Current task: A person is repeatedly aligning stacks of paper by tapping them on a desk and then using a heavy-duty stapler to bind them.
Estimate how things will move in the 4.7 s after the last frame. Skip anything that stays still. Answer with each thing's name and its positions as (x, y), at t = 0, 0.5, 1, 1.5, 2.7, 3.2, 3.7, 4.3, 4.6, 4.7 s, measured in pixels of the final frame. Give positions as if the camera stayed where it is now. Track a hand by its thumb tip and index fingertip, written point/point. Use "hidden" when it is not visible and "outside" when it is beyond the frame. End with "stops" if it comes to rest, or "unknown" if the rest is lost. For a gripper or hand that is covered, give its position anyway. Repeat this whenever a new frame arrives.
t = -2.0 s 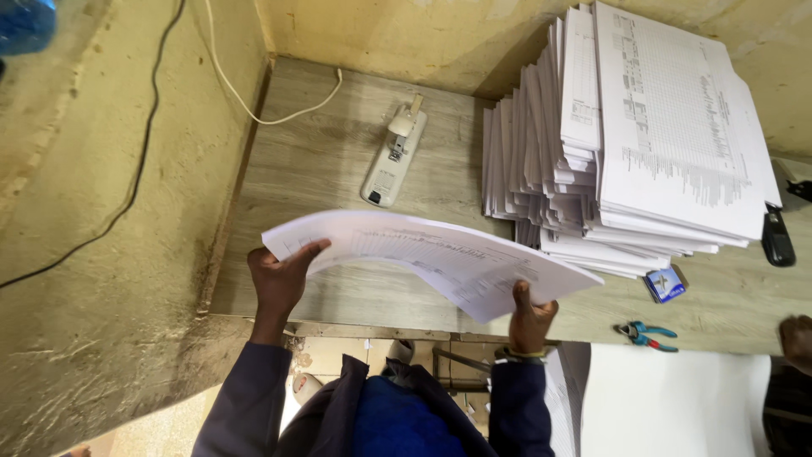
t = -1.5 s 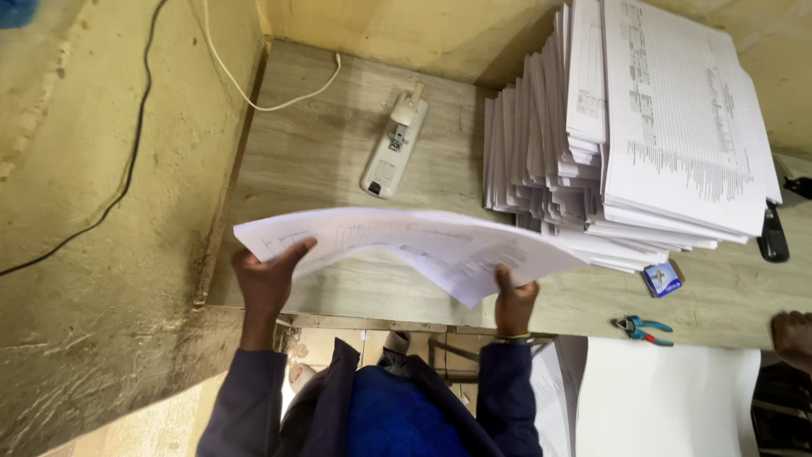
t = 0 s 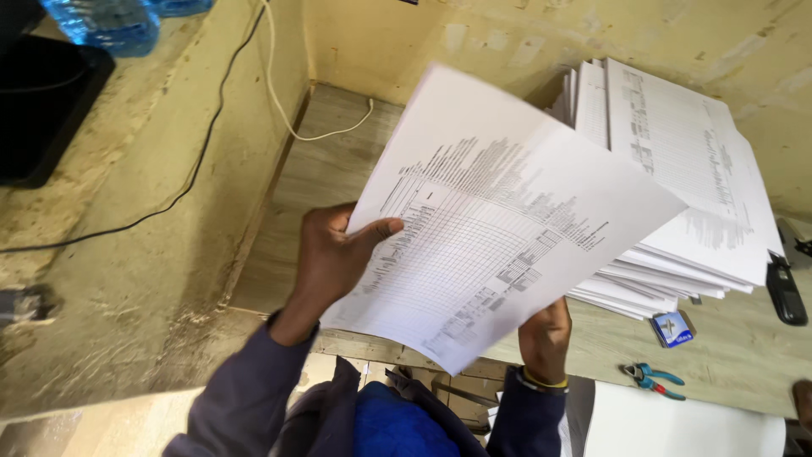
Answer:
sheaf of printed paper: (476, 228) (481, 246) (469, 259) (467, 255) (477, 251) (484, 245) (458, 258) (487, 223) (467, 244) (469, 248)
left hand: (405, 228)/(370, 255) (395, 252)/(374, 261) (393, 245)/(372, 246) (397, 256)/(380, 256) (396, 268)/(382, 250) (398, 247)/(385, 237) (386, 273)/(376, 262) (399, 225)/(382, 250) (392, 260)/(386, 254) (392, 261)/(384, 254)
right hand: (547, 334)/(541, 281) (533, 295)/(526, 310) (517, 305)/(507, 315) (511, 298)/(505, 297) (523, 279)/(513, 289) (540, 290)/(522, 293) (511, 307)/(510, 334) (515, 284)/(500, 300) (493, 298)/(484, 305) (493, 301)/(483, 307)

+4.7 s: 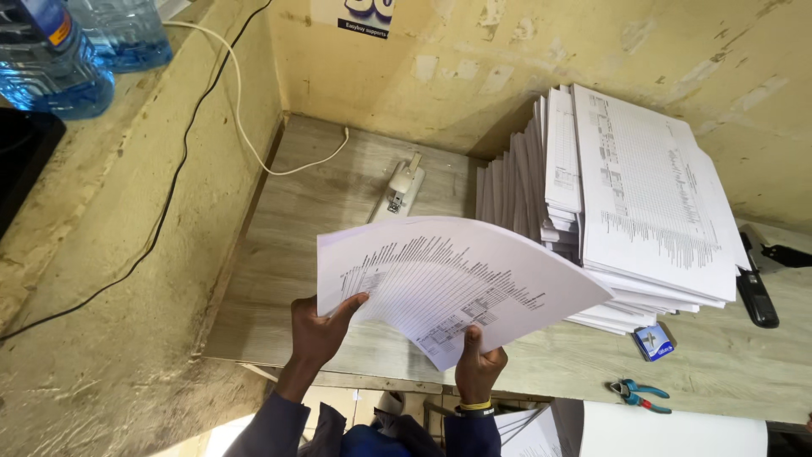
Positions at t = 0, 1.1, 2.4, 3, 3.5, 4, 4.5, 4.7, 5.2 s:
sheaf of printed paper: (447, 283) (421, 297) (414, 298) (408, 305) (421, 297) (412, 295) (401, 298) stops
left hand: (367, 304)/(360, 295) (454, 284)/(460, 276) (322, 304)/(308, 282) (314, 303)/(305, 264) (314, 286)/(292, 233) (316, 290)/(285, 277) (308, 301)/(291, 261) (311, 303)/(298, 257) (308, 301)/(299, 268)
right hand: (474, 334)/(465, 339) (462, 333)/(456, 340) (506, 333)/(520, 314) (506, 339)/(532, 306) (525, 333)/(560, 299) (502, 327)/(529, 300) (489, 333)/(514, 303) stops

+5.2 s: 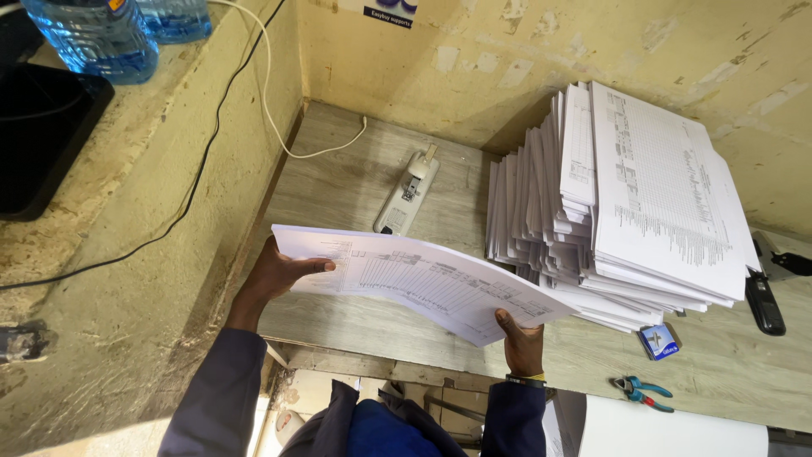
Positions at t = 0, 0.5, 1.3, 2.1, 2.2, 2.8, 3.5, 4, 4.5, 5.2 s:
sheaf of printed paper: (419, 275) (422, 276) (420, 272) (411, 276) (410, 277) (413, 275) (352, 285) (344, 289) (352, 292) (344, 315)
white heavy-duty stapler: (409, 193) (409, 193) (409, 193) (409, 193) (409, 193) (409, 193) (409, 193) (409, 193) (421, 178) (468, 227)
left hand: (327, 274)/(319, 243) (323, 278)/(318, 265) (331, 264)/(321, 242) (325, 253)/(309, 232) (335, 272)/(326, 255) (337, 280)/(324, 248) (318, 336)/(311, 336) (330, 334)/(309, 337) (327, 338)/(314, 351) (311, 354)/(297, 357)
right hand: (500, 317)/(527, 288) (502, 318)/(517, 295) (499, 313)/(528, 282) (497, 316)/(508, 300) (488, 314)/(509, 289) (491, 314)/(522, 285) (404, 222)/(410, 217) (378, 186)/(375, 179) (413, 191)/(394, 183) (459, 263)/(442, 245)

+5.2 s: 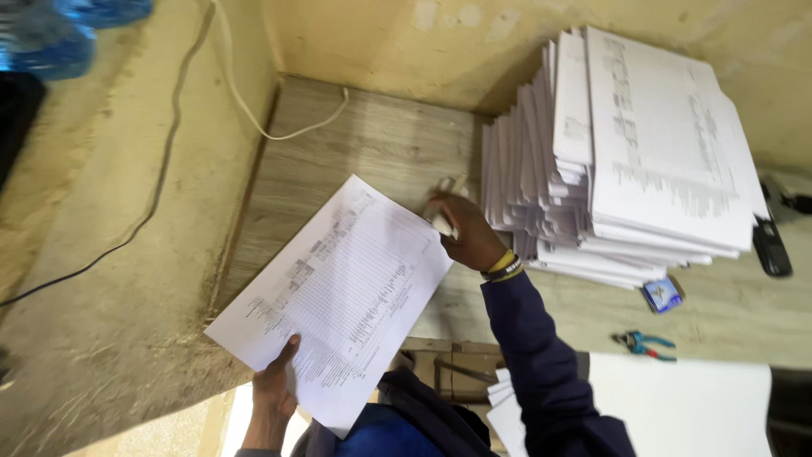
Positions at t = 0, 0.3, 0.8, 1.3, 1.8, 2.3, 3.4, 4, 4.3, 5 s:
sheaf of printed paper: (334, 302) (335, 302) (353, 363) (405, 272) (425, 319) (409, 295) (422, 291) (422, 262) (419, 305) (419, 283)
white heavy-duty stapler: (445, 207) (412, 225) stops
left hand: (302, 345)/(291, 347) (300, 349)/(290, 352) (289, 367)/(278, 352) (330, 295)/(301, 278) (323, 311)/(320, 293) (322, 291)/(304, 294) (328, 293)/(313, 284) (324, 282)/(316, 259) (323, 309)/(316, 295) (303, 287)/(317, 281)
right hand: (447, 240)/(428, 223) (441, 302)/(429, 307) (450, 318)/(441, 319) (531, 315)/(534, 307) (523, 337)/(561, 316) (512, 332)/(526, 316) (506, 327)/(533, 303) (514, 308)/(540, 284) (498, 327)/(512, 346) (505, 320)/(545, 296)

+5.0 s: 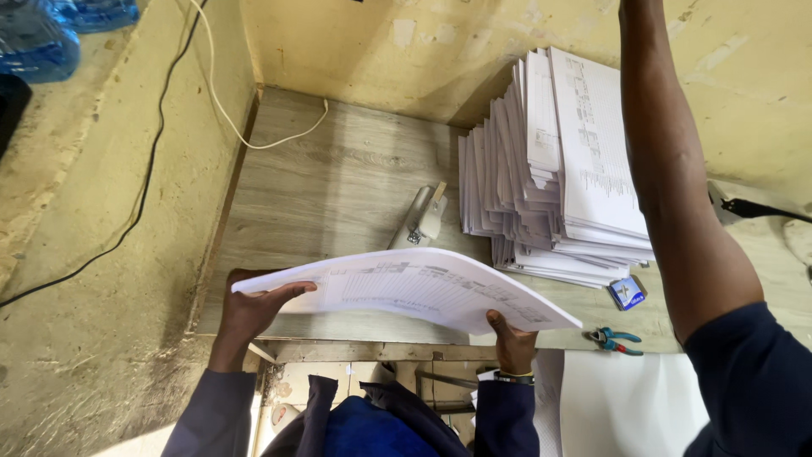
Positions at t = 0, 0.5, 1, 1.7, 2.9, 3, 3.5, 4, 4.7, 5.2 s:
sheaf of printed paper: (406, 284) (405, 292) (405, 293) (291, 322) (318, 299) (317, 296) (304, 292) (311, 290) (337, 284) (330, 284)
white heavy-duty stapler: (419, 221) (419, 221) (419, 221) (419, 221) (419, 221) (419, 221) (428, 185) (431, 193) stops
left hand: (291, 291)/(305, 285) (313, 312)/(295, 305) (323, 316)/(304, 291) (234, 386)/(196, 345) (287, 345)/(275, 355) (289, 344)/(276, 349) (280, 338)/(257, 374) (280, 334)/(255, 375) (313, 330)/(296, 348) (307, 330)/(291, 358)
right hand: (489, 318)/(524, 294) (471, 329)/(501, 304) (465, 329)/(501, 301) (372, 279)/(379, 278) (481, 227)/(436, 222) (436, 229)/(419, 229) (399, 196)/(408, 222) (413, 236)/(437, 199) (453, 230)/(446, 250) (431, 238)/(426, 251)

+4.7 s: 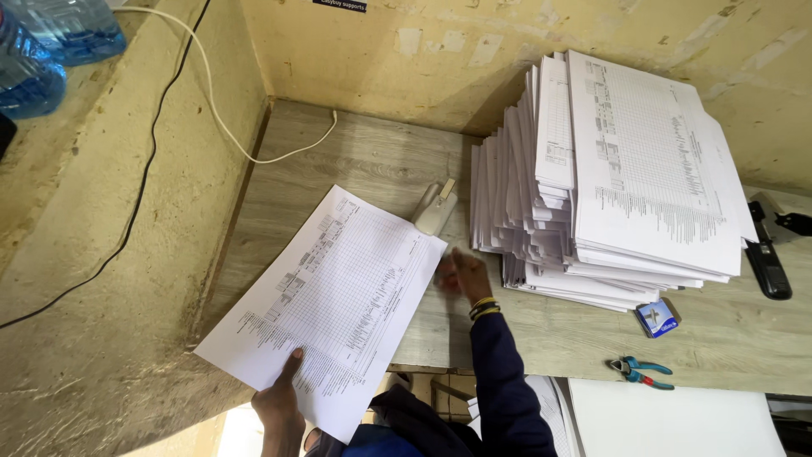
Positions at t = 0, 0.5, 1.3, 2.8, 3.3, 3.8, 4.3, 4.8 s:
sheaf of printed paper: (330, 308) (324, 306) (319, 306) (312, 297) (325, 316) (336, 319) (332, 317) (329, 316)
white heavy-duty stapler: (434, 209) (434, 209) (434, 209) (428, 214) (417, 229) (417, 229) (431, 219) (429, 221)
left hand: (301, 357)/(287, 373) (297, 355)/(281, 383) (293, 354)/(281, 370) (287, 340)/(240, 384) (294, 358)/(286, 356) (306, 358)/(296, 355) (307, 355)/(294, 355) (300, 355)/(283, 362)
right hand: (453, 253)/(446, 273) (431, 259)/(426, 272) (427, 257)/(424, 274) (370, 227)/(379, 250) (391, 181)/(390, 222) (389, 186)/(390, 224) (367, 248)/(374, 258) (367, 235)/(379, 249)

